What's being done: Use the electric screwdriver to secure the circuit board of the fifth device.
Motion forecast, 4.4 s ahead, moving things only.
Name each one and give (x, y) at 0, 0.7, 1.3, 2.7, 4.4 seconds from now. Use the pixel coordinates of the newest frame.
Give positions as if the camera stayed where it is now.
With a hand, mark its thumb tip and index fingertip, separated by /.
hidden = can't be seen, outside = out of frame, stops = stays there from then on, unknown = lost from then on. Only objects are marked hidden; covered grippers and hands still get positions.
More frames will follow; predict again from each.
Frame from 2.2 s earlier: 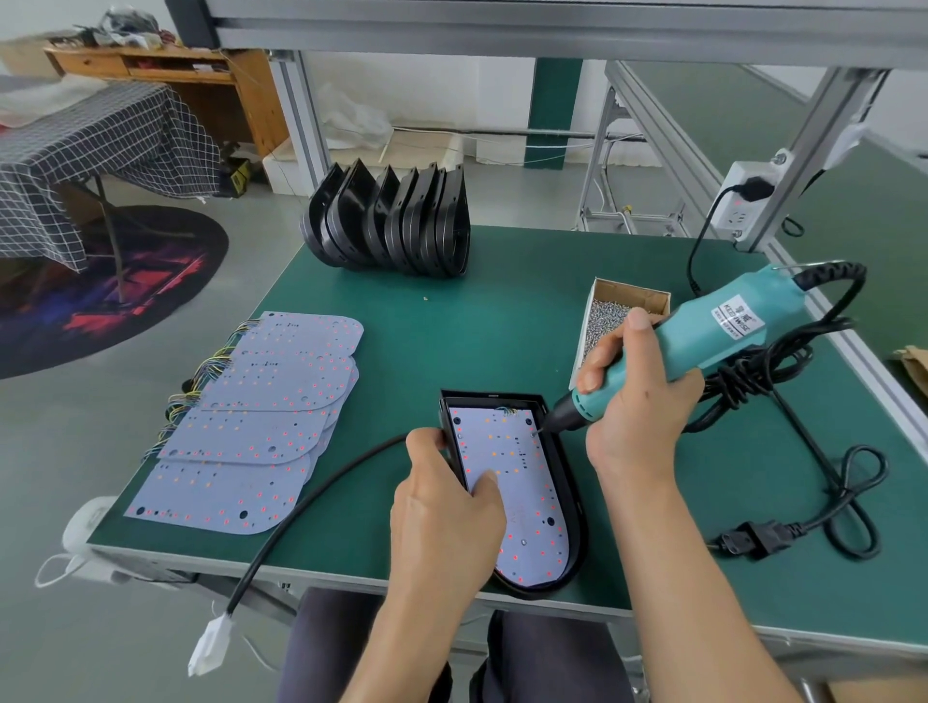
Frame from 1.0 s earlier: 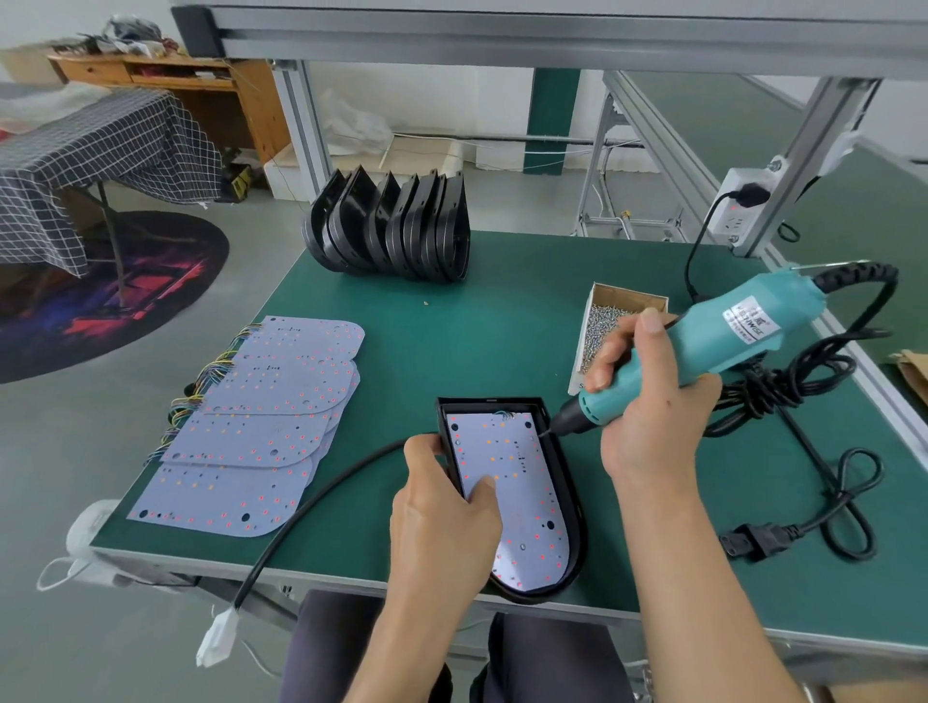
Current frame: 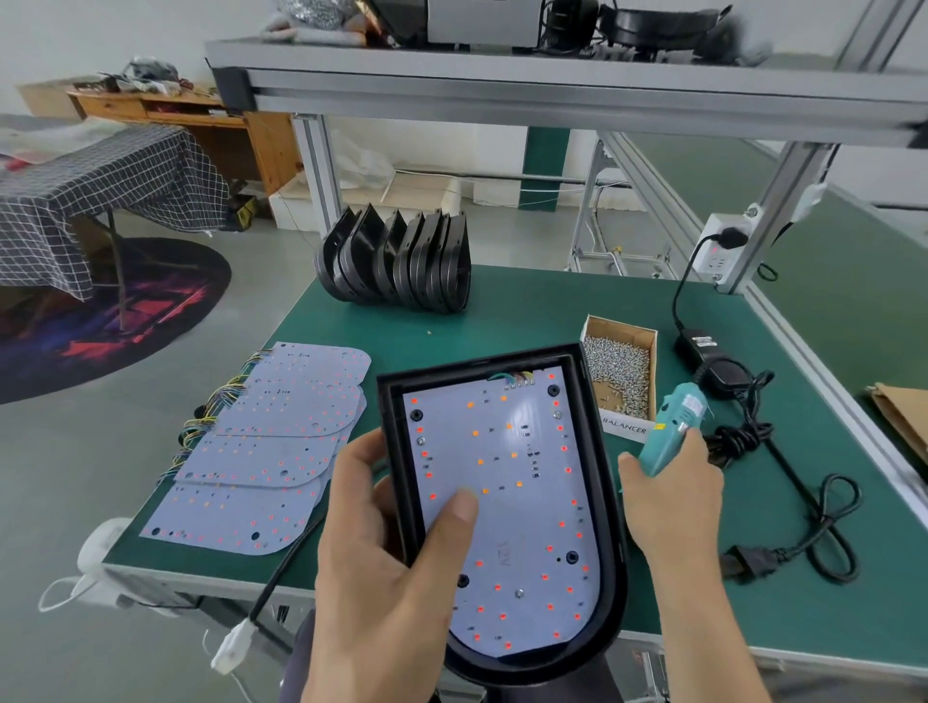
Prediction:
teal electric screwdriver: (668, 435) (700, 438) stops
black casing with fitted LED board: (503, 510) (537, 532) (565, 531) (604, 582) (740, 548)
left hand: (472, 515)/(430, 447) (505, 537)/(463, 460) (499, 482)/(488, 433) (507, 459)/(511, 461) (737, 572)/(719, 463)
right hand: (626, 454)/(676, 437) (584, 424)/(578, 460) (560, 508)/(565, 478) (635, 587)/(686, 607) (753, 562)/(736, 493)

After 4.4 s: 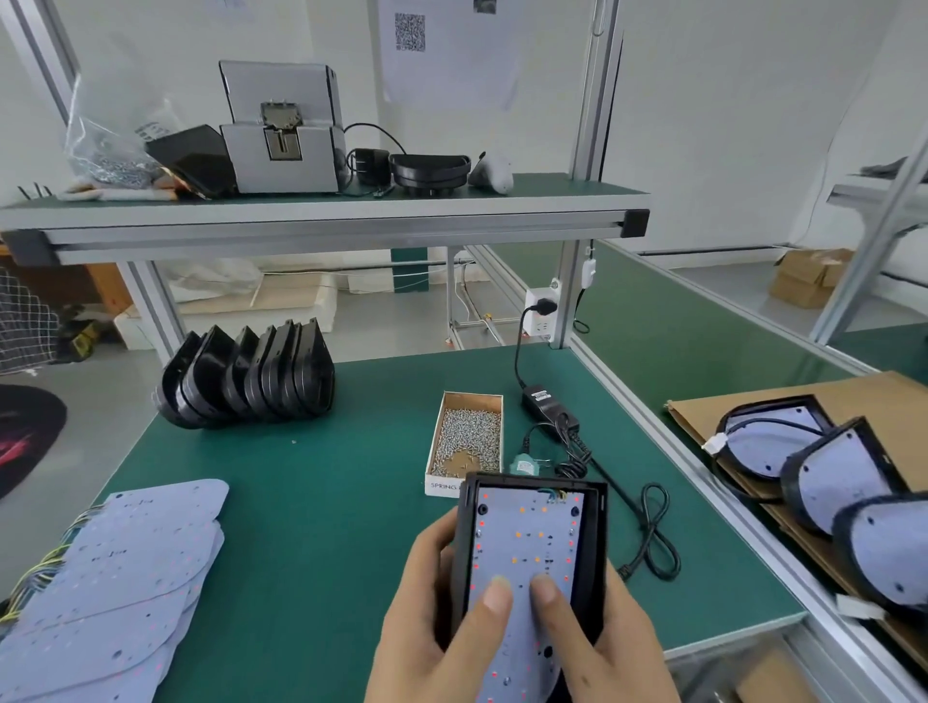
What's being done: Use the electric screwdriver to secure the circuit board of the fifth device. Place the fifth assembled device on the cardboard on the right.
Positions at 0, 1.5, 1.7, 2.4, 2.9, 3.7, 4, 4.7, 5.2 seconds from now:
black casing with fitted LED board: (528, 587) (562, 579) hidden hidden hidden hidden outside hidden hidden
left hand: (506, 613)/(497, 520) (401, 574)/(415, 546) unknown
right hand: (543, 595)/(536, 536) (573, 610)/(571, 586) unknown

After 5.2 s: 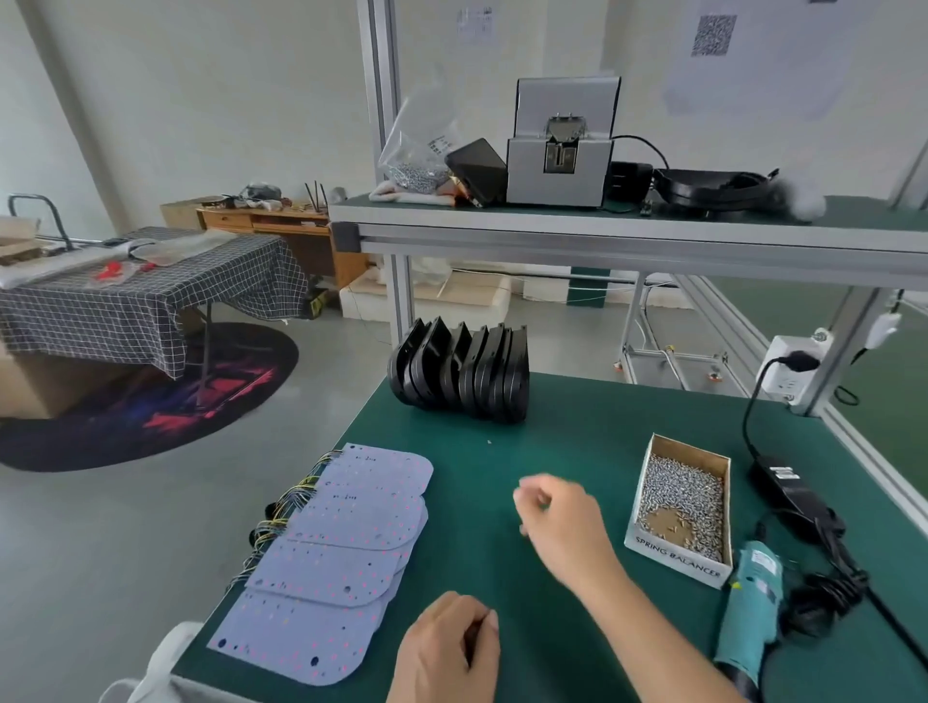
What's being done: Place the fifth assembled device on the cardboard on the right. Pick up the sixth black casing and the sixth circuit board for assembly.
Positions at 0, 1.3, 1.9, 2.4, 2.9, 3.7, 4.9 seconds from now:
black plastic casing: (516, 375) (561, 588) (555, 631) (545, 619) stops
white LED circuit board with cable: (374, 473) (374, 473) (374, 473) (374, 473) (374, 473) (350, 491) (646, 285)
left hand: (491, 631)/(488, 646) (477, 605)/(502, 596) (515, 629)/(511, 592) (431, 623)/(434, 610) (372, 659)/(347, 607) (357, 636)/(340, 600) (268, 465)/(260, 489)
right hand: (520, 493)/(516, 497) outside (563, 680)/(560, 654) (455, 543)/(453, 529) (340, 543)/(369, 482) (315, 527)/(359, 496) (649, 323)/(577, 273)

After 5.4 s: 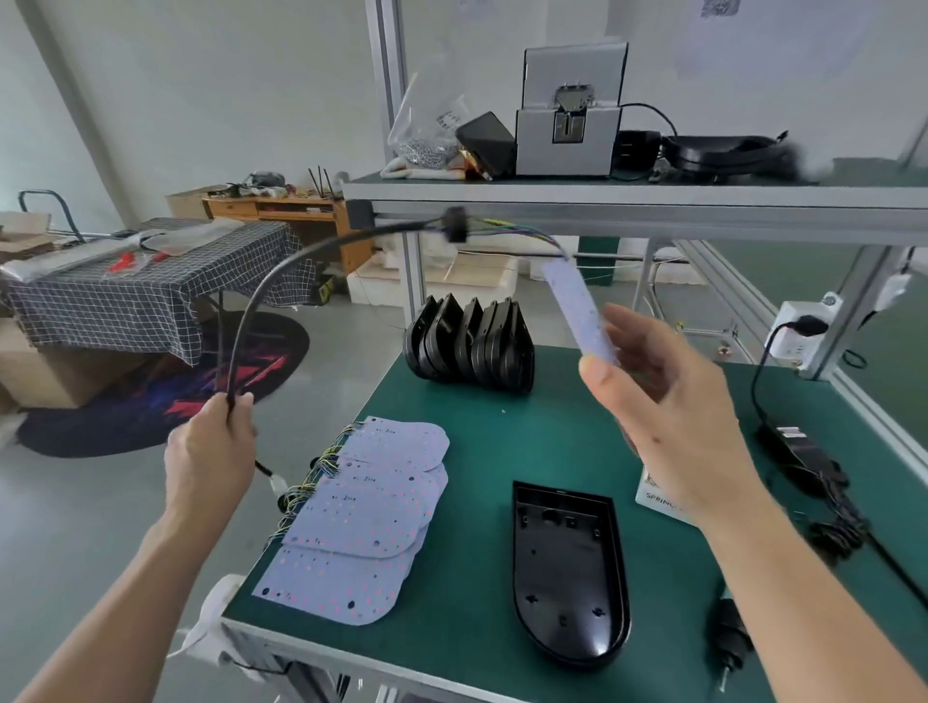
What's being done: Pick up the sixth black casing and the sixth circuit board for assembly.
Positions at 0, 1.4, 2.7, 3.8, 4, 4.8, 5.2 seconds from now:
black plastic casing: (570, 571) (570, 571) (585, 574) hidden hidden (595, 475) (571, 497)
white LED circuit board with cable: (583, 319) (715, 520) (707, 513) hidden hidden (677, 524) (677, 524)
left hand: (241, 399)/(246, 430) (558, 377)/(577, 404) (542, 541)/(545, 525) unknown
right hand: (592, 365)/(591, 311) (561, 542)/(583, 567) (565, 502)/(591, 500) unknown

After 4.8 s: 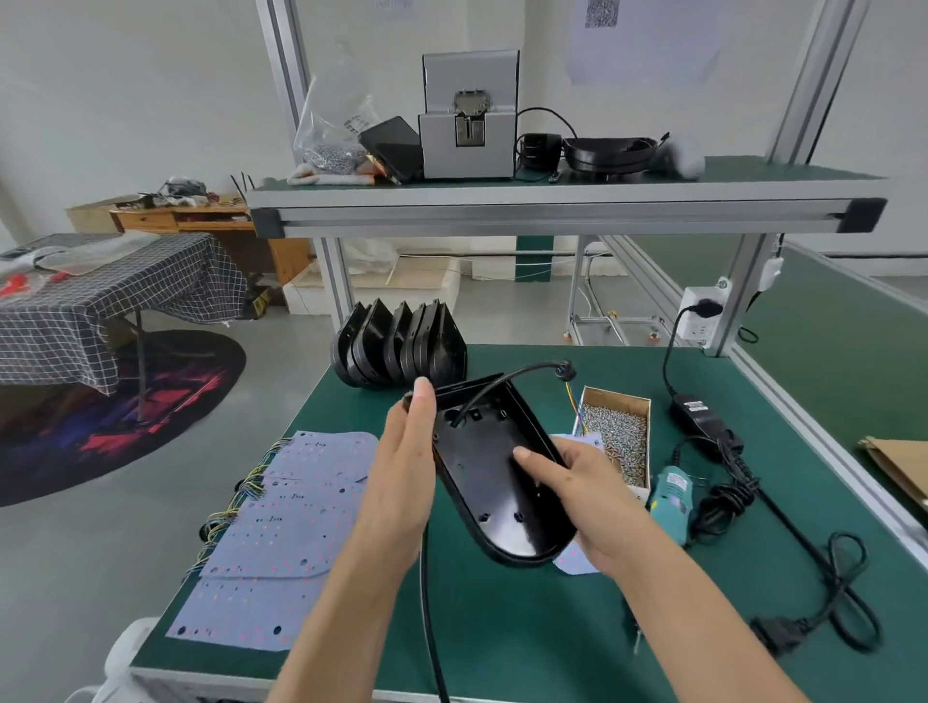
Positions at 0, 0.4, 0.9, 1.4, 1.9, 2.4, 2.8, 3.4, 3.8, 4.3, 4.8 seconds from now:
black plastic casing: (496, 467) (477, 490) (453, 500) (471, 462) (477, 478) (474, 487) (480, 509) (481, 538) (486, 526) (477, 541) (488, 536)
white LED circuit board with cable: (580, 500) (580, 500) (578, 508) (525, 567) (539, 593) (533, 586) (525, 600) (518, 623) (541, 613) (527, 641) (547, 664)
left hand: (417, 379)/(446, 375) (429, 431)/(437, 425) (403, 436)/(411, 434) (429, 394)/(440, 380) (447, 401)/(459, 386) (445, 408)/(453, 393) (455, 421)/(459, 405) (462, 454)/(463, 431) (459, 445)/(464, 427) (451, 456)/(458, 443) (458, 451)/(469, 440)
right hand: (513, 451)/(504, 463) (542, 424)/(546, 437) (558, 380)/(543, 360) (491, 388)/(498, 341) (457, 399)/(456, 408) (468, 419)/(464, 398) (473, 433)/(456, 432) (470, 455)/(465, 456) (478, 439)/(482, 444) (469, 476)/(454, 466) (491, 468)/(474, 457)

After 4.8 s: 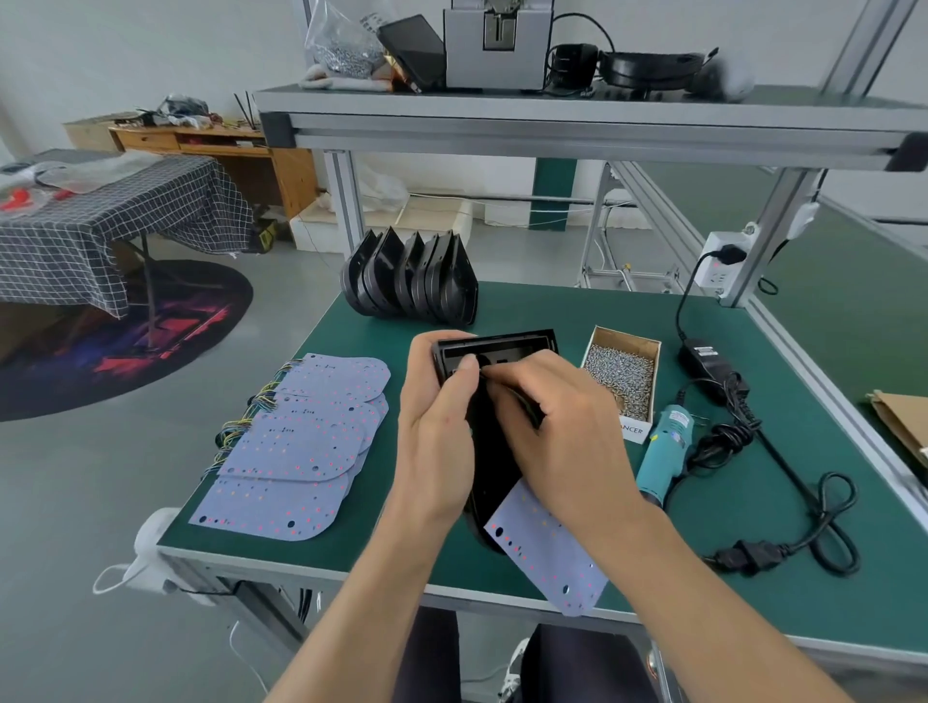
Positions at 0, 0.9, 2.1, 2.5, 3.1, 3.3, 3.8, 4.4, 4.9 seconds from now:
black plastic casing: (496, 438) (476, 415) (523, 461) (529, 469) (543, 474) (548, 478) (558, 485) (555, 492) (558, 497)
white LED circuit board with cable: (548, 544) (529, 508) (527, 444) (527, 466) (545, 473) (550, 474) (556, 482) (555, 491) (558, 496)
left hand: (470, 362)/(482, 352) (432, 337)/(449, 331) (475, 356)/(486, 364) (455, 347)/(502, 365) (497, 423)/(525, 421) (495, 415)/(524, 418) (485, 410)/(522, 404) (521, 396)/(504, 388) (531, 406)/(512, 392)
right hand: (500, 382)/(485, 372) (560, 456)/(552, 402) (561, 357)/(562, 358) (540, 393)/(557, 402) (574, 387)/(584, 349) (581, 396)/(588, 360) (588, 411)/(594, 378) (571, 411)/(587, 337) (565, 410)/(569, 393)

